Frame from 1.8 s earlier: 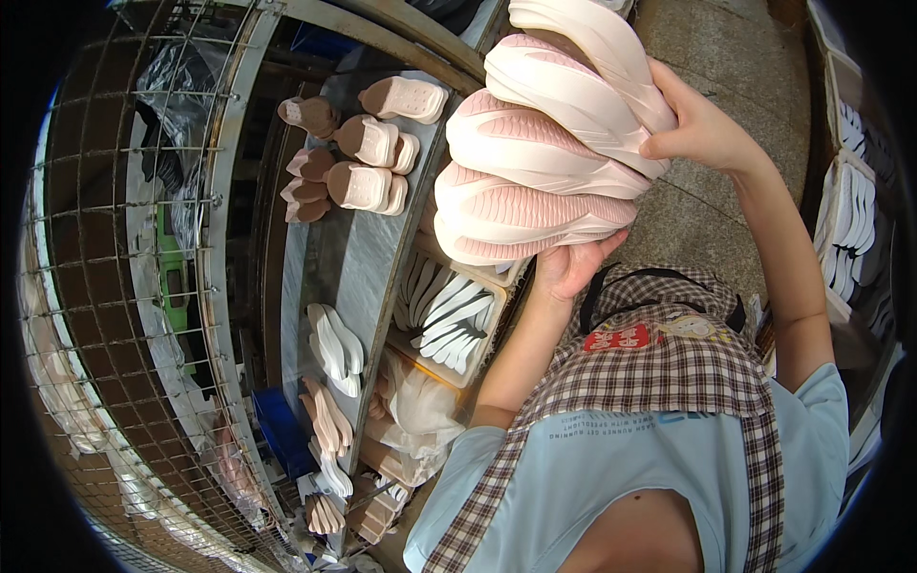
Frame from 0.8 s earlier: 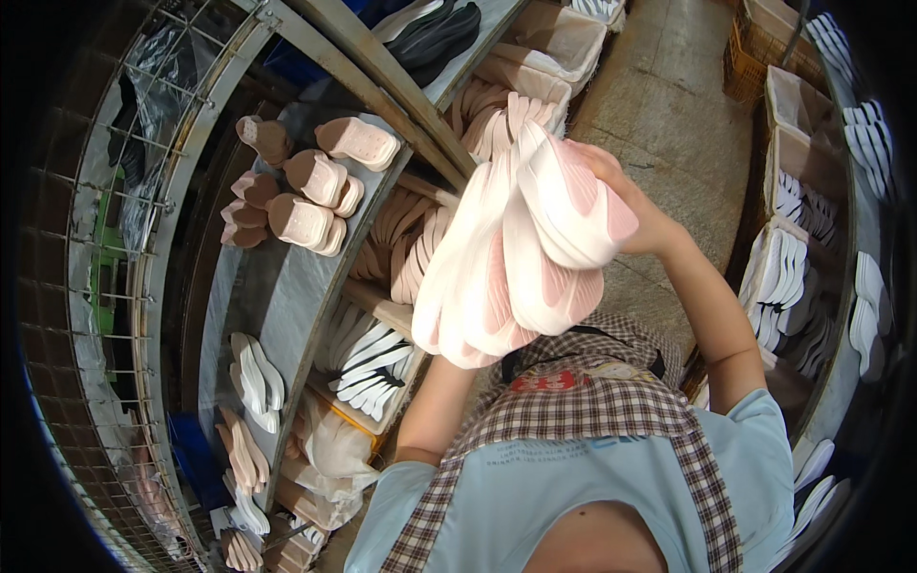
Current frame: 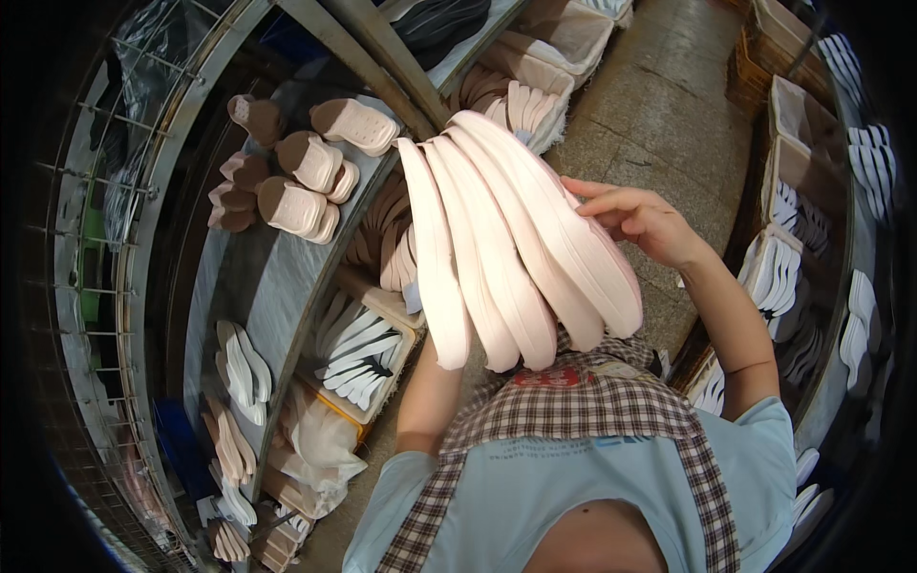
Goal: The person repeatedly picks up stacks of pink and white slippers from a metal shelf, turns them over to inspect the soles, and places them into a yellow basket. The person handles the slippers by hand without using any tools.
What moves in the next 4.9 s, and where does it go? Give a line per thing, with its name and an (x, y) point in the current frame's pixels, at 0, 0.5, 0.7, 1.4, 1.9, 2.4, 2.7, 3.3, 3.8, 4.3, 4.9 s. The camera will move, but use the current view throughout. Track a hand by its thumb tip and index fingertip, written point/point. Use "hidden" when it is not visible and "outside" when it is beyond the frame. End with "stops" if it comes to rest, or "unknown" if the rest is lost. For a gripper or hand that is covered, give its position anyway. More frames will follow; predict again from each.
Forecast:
stack of pink slipper soles: (513, 244) (452, 269) (476, 265) (488, 266) (502, 271) (537, 273) (570, 275) (535, 279) (522, 314) (450, 300) (419, 275)
left hand: (474, 206)/(478, 180) (451, 241)/(484, 205) (443, 248)/(486, 211) (434, 249)/(492, 216) (440, 241)/(500, 217) (457, 245)/(499, 229) (466, 249)/(494, 240) (526, 273)/(514, 225) (498, 285)/(499, 280) (422, 292)/(409, 289) (403, 277)/(395, 258)
right hand: (606, 228)/(573, 203) (621, 210)/(543, 166) (581, 269)/(539, 209) (609, 268)/(566, 227) (625, 268)/(589, 237) (608, 277)/(574, 243) (616, 279)/(584, 260) (588, 265)/(561, 250) (536, 292)/(525, 284) (461, 307)/(481, 283) (444, 312)/(443, 301)

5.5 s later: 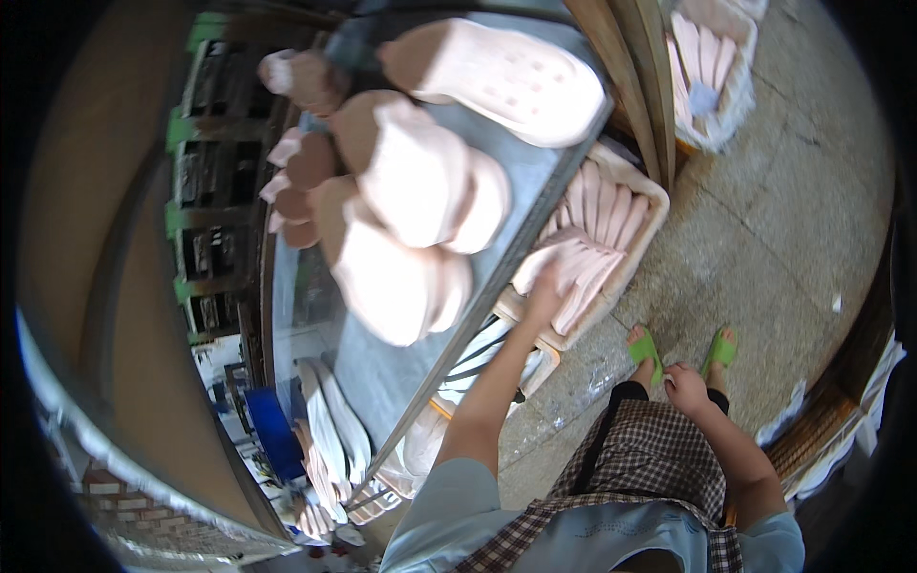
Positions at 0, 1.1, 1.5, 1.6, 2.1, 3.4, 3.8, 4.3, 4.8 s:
stack of pink slipper soles: (573, 272) (557, 302) stops
stack of three pink slipper soles: (294, 186) hidden hidden hidden (348, 131) (315, 244) (341, 393) (646, 481) (735, 438)
left hand: (579, 287)/(560, 256) (290, 187)/(303, 181) (289, 158)/(298, 149) (291, 163)/(301, 153) (310, 157)/(323, 140) (302, 283)/(322, 268) (360, 445)/(377, 423) (580, 535)/(579, 420) (745, 429)/(761, 411)
right hand: (669, 384)/(667, 374) (722, 396)/(725, 387) (722, 401)/(727, 392) (721, 402)/(726, 392) (720, 408)/(725, 398) (732, 383)/(734, 370) (657, 393)/(656, 356) (747, 519)/(732, 416) (813, 391)/(752, 377)

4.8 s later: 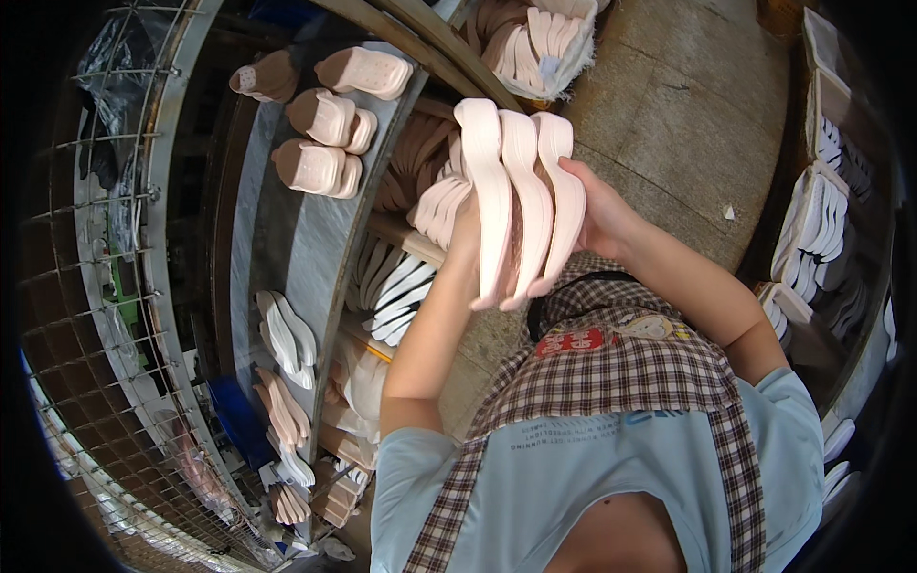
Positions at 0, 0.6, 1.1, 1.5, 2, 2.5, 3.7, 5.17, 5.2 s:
stack of three pink slipper soles: (516, 201) (542, 209) (511, 173) (495, 169) (520, 176) (518, 191) (525, 189) (565, 196) (562, 190)
stack of two pink slipper soles: (317, 168) (317, 168) (317, 168) (317, 168) (317, 168) (317, 168) (317, 168) (325, 163) (360, 170)
left hand: (505, 182)/(531, 185) (513, 183)/(544, 190) (496, 164)/(504, 149) (486, 147)/(496, 132) (490, 173)/(509, 160) (504, 181)/(527, 163) (473, 191)/(480, 159) (374, 236)/(302, 226) (410, 259)/(341, 247)
right hand: (561, 161)/(533, 181) (575, 179)/(552, 201) (567, 182)/(550, 144) (566, 193)/(549, 148) (601, 171)/(566, 153) (590, 218)/(583, 192) (617, 199)/(573, 162) (603, 194)/(573, 181) (598, 190)/(566, 175)

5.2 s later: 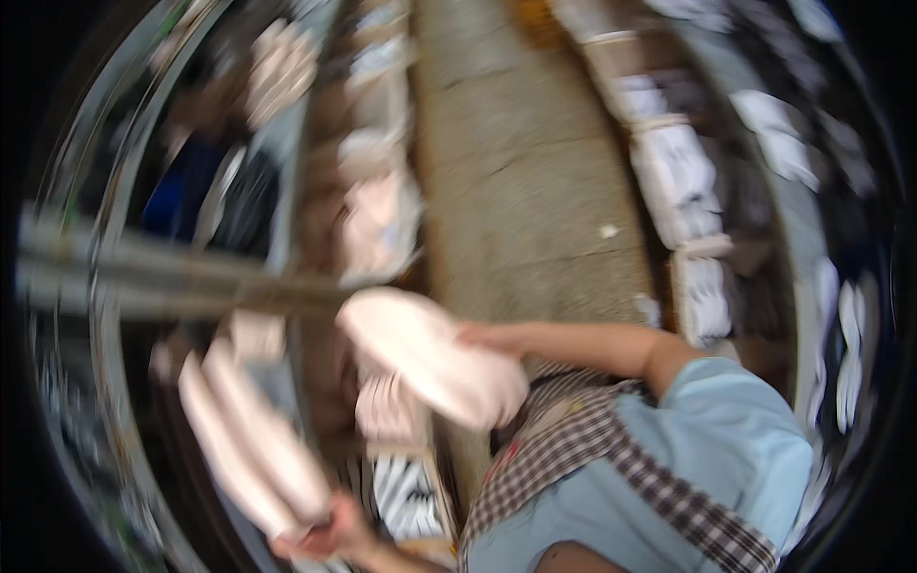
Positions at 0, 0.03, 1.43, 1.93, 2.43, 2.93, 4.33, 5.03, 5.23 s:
stack of three pink slipper soles: (434, 358) (430, 356) (465, 393) (351, 355) (359, 343) stops
stack of two pink slipper soles: (251, 437) (274, 436) (457, 444) (366, 354) (378, 344) stops
stack of three pink slipper soles: (169, 358) (169, 358) (169, 358) (169, 358) (169, 358) (169, 358) (184, 373) (354, 397) (389, 397)
left hand: (310, 469)/(260, 482) (341, 475)/(290, 489) (441, 473)/(434, 463) (352, 395)/(337, 381) (363, 374)/(349, 361) (399, 373)/(379, 357) (200, 418)/(203, 403) (334, 439)/(327, 404) (356, 382)/(359, 367)
right hand: (461, 338)/(440, 336) (455, 338)/(431, 336) (459, 355)/(462, 360) (547, 343)/(552, 348) (526, 369)/(531, 372) (545, 351)/(548, 353) (434, 355)/(435, 343) (369, 385)/(362, 350) (392, 360)/(379, 388)

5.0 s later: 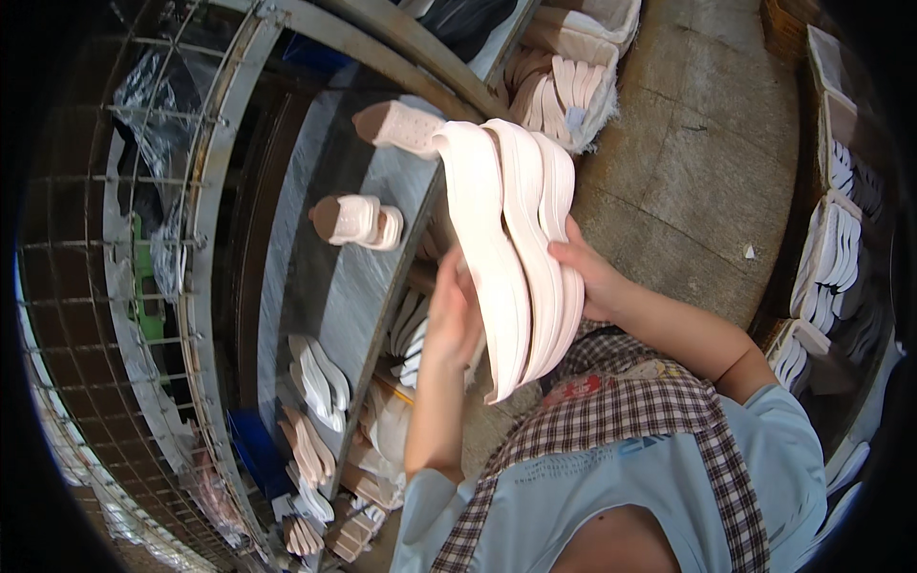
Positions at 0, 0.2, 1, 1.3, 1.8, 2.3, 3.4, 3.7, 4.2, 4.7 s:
stack of three pink slipper soles: (512, 251) (539, 272) (551, 259) (534, 244) (540, 270) (539, 257) (519, 270) (540, 271) (409, 285) (342, 316)
left hand: (465, 284)/(468, 243) (514, 237)/(518, 224) (540, 253)/(549, 238) (540, 255)/(546, 230) (528, 255)/(525, 228) (516, 261)/(494, 230) (443, 290)/(488, 242) (513, 265)/(530, 245) (413, 278)/(427, 265) (341, 318)/(348, 294)
right hand: (546, 246)/(538, 209) (572, 235)/(532, 256) (576, 266)/(572, 220) (575, 285)/(570, 210) (589, 250)/(560, 204) (600, 291)/(581, 237) (642, 246)/(595, 241) (600, 271)/(570, 233) (464, 189)/(449, 166) (403, 86)/(391, 107)

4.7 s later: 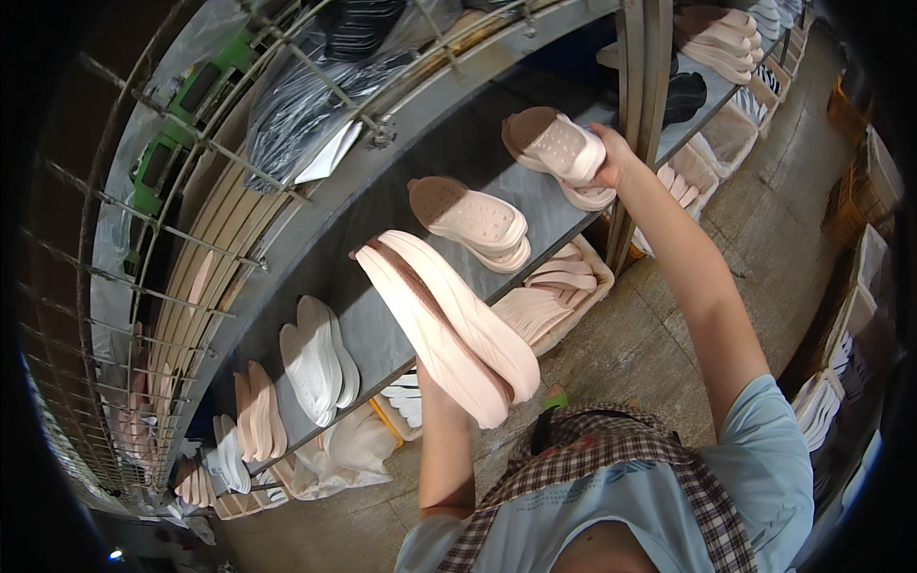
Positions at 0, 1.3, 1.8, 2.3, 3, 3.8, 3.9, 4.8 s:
stack of three pink slipper soles: (451, 327) (489, 230) (482, 245) (481, 248) (472, 224) (472, 224) (472, 224) hidden
stack of two pink slipper soles: (470, 222) (548, 175) (537, 203) (544, 212) (516, 200) (516, 200) (516, 200) hidden
left hand: (434, 324)/(448, 299) (474, 225)/(465, 203) (461, 238)/(440, 221) (461, 235)/(444, 225) (576, 306)/(552, 271) (724, 235)/(713, 210) (732, 147)/(717, 125) outside/(600, 1)
right hand: (590, 124)/(562, 133) (533, 144)/(525, 145) (528, 179)/(523, 173) (550, 187)/(538, 178) (634, 281)/(627, 273) (766, 313)/(762, 310) (772, 292)/(769, 292) (774, 206)/(771, 204)

